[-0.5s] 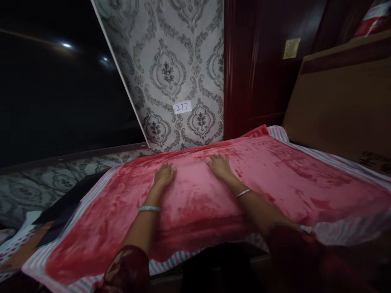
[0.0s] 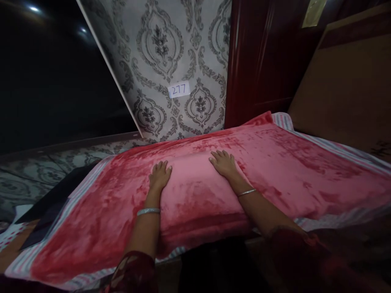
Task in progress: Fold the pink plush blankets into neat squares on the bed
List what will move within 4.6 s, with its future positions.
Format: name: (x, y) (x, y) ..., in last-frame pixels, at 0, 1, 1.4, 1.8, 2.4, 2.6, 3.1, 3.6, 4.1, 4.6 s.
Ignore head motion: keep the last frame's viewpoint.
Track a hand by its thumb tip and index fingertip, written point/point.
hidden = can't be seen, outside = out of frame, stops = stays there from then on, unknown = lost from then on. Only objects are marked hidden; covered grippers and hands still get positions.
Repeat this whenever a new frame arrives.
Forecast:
left hand: (169, 167)/(166, 161) (216, 218)/(217, 198) (217, 220)/(218, 201) (214, 222)/(216, 201) (197, 233)/(195, 211) (197, 233)/(195, 210) (194, 228)/(193, 208) (242, 226)/(239, 199) (239, 226)/(236, 202) (237, 228)/(239, 204)
right hand: (211, 158)/(211, 153) (190, 177)/(184, 167) (188, 163)/(186, 158) (187, 161)/(186, 155) (160, 181)/(154, 173) (157, 173)/(156, 167) (173, 176)/(168, 166) (205, 176)/(197, 165) (208, 156)/(205, 151) (206, 172)/(202, 161)

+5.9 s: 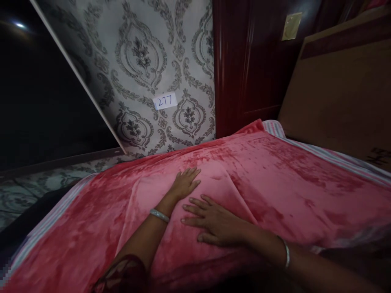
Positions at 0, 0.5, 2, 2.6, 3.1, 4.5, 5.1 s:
folded pink plush blanket: (186, 208) (186, 208) (186, 208) (186, 208) (186, 208) (185, 221) (184, 222)
left hand: (199, 181)/(200, 170) (186, 182)/(187, 171) (156, 194)/(153, 183) (136, 216)/(128, 206) (129, 232)/(126, 216) (119, 262)/(118, 265) (116, 267)/(116, 265)
right hand: (196, 243)/(182, 222) (185, 255)/(169, 233) (207, 184)/(207, 172) unknown

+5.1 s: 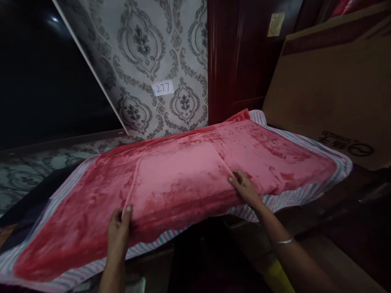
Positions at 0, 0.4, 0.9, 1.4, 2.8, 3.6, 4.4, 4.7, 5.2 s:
left hand: (132, 206)/(129, 211) (133, 211)/(131, 216) (130, 190)/(124, 181) (156, 161)/(152, 158) (192, 206)/(193, 192) (171, 209)/(173, 192) (181, 212)/(174, 199) (181, 212)/(174, 198) (178, 211)/(173, 197)
right hand: (228, 178)/(228, 174) (229, 182)/(228, 176) (213, 164)/(214, 153) (193, 152)/(193, 149) (169, 170)/(164, 162) (157, 178)/(150, 170) (147, 167)/(145, 162) (143, 179)/(139, 171) (149, 175)/(147, 166)

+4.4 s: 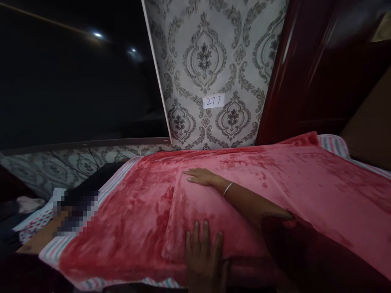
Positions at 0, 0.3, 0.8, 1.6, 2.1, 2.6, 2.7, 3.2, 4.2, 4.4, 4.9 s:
left hand: (229, 255)/(221, 233) (228, 255)/(221, 233) (224, 251)/(220, 230) (298, 270)/(295, 235) (296, 269)/(295, 236) (256, 247)/(254, 223) (239, 241)/(232, 216) (228, 246)/(225, 220) (209, 232)/(204, 211) (209, 229)/(205, 210) (239, 223)/(242, 205)
right hand: (187, 180)/(184, 172) (183, 193)/(179, 181) (190, 190)/(187, 178) (243, 183)/(236, 172) (244, 172)/(240, 163) (268, 213)/(259, 196) (270, 215)/(261, 197) (273, 214)/(262, 198) (252, 253)/(240, 226) (252, 248)/(240, 226) (234, 267)/(222, 234)

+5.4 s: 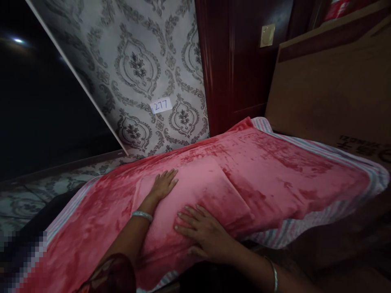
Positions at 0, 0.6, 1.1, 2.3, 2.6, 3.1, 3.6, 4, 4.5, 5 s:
left hand: (177, 180)/(177, 171) (210, 182)/(214, 172) (203, 168)/(203, 162) (168, 178)/(170, 173) (168, 179)/(167, 172) (159, 221)/(164, 202) (165, 205)/(170, 192) (158, 184)/(159, 178) (179, 185)/(181, 174) (216, 184)/(220, 173)
right hand: (187, 259)/(175, 230) (207, 246)/(192, 218) (207, 245)/(193, 217) unknown

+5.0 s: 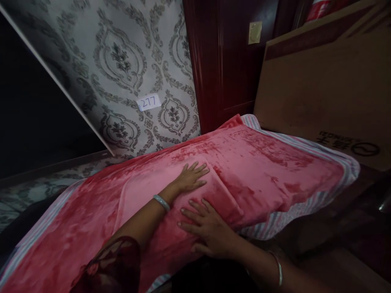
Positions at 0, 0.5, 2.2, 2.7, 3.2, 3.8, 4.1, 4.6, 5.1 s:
left hand: (207, 183)/(210, 171) (201, 166)/(202, 158) (118, 235)/(110, 226) unknown
right hand: (190, 253)/(177, 226) (191, 256)/(178, 225) (221, 192)/(221, 178) (221, 190)/(219, 175) (233, 202)/(222, 179) (226, 209)/(215, 190) (226, 185)/(219, 182) (213, 140)/(212, 147) unknown

